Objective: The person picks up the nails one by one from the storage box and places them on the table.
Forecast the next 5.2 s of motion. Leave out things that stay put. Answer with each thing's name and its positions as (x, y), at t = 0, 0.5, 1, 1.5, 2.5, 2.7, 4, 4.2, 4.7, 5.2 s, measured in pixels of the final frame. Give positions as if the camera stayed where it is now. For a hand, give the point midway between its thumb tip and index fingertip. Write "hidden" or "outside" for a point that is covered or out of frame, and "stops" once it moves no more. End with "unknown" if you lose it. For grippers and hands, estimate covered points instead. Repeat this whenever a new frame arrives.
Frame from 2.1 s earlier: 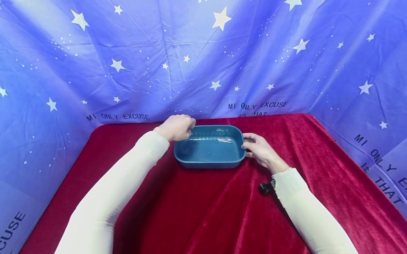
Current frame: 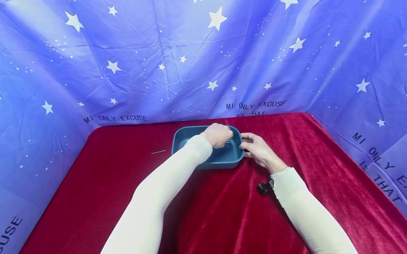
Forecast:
left hand: (231, 142) (233, 143) (232, 144) (232, 144) (231, 146) (231, 147) (219, 137) (217, 137) (209, 139) (199, 140)

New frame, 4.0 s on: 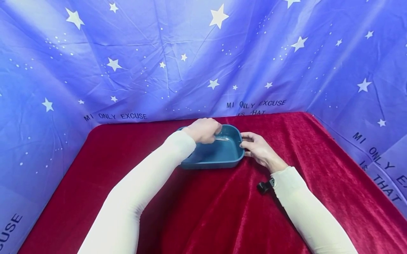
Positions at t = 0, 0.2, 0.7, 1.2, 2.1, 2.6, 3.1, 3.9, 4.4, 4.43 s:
thin silver nail: hidden hidden hidden hidden hidden (170, 142) (166, 148) (164, 153) stops
left hand: (219, 136) (217, 136) (209, 138) (200, 139) (178, 138) (170, 143) (165, 149) (164, 153) stops

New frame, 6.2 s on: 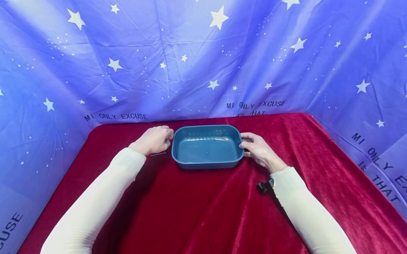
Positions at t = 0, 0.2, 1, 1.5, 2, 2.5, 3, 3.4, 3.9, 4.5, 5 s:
left hand: (171, 141) (175, 138) (194, 133) (204, 131) (216, 133) (221, 137) (226, 141) (228, 142) stops

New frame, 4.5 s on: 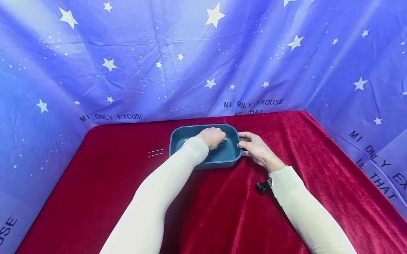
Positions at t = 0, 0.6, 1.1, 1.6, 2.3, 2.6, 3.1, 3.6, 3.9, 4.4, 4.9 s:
thin silver nail: hidden hidden hidden hidden hidden hidden (196, 136) (189, 140) (184, 142) (174, 142) (166, 145)
left hand: (225, 143) (225, 145) (224, 143) (220, 141) (208, 135) (203, 135) (196, 136) (189, 141) (185, 142) (174, 144) (164, 147)

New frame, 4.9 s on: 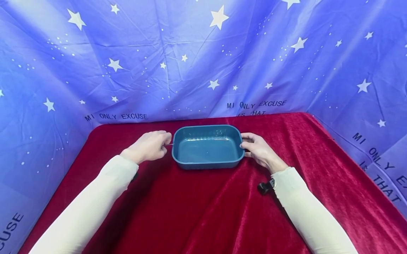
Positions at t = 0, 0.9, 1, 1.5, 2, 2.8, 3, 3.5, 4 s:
thin silver nail: (170, 145) (163, 155) (162, 155) (162, 157) stops
left hand: (167, 147) (160, 157) (160, 157) (161, 159) (161, 159) (161, 157) (163, 155) (170, 145) (178, 140)

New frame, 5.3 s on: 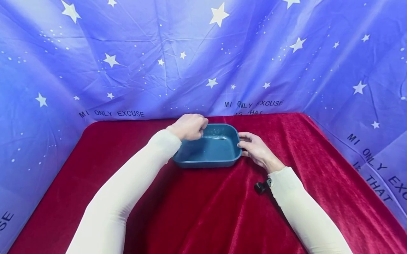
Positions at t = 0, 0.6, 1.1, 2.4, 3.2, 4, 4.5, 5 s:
thin silver nail: hidden hidden hidden hidden (225, 140) (218, 136) (207, 137) (193, 140)
left hand: (205, 130) (215, 131) (226, 138) (228, 143) (227, 143) (217, 138) (206, 136) (194, 140)

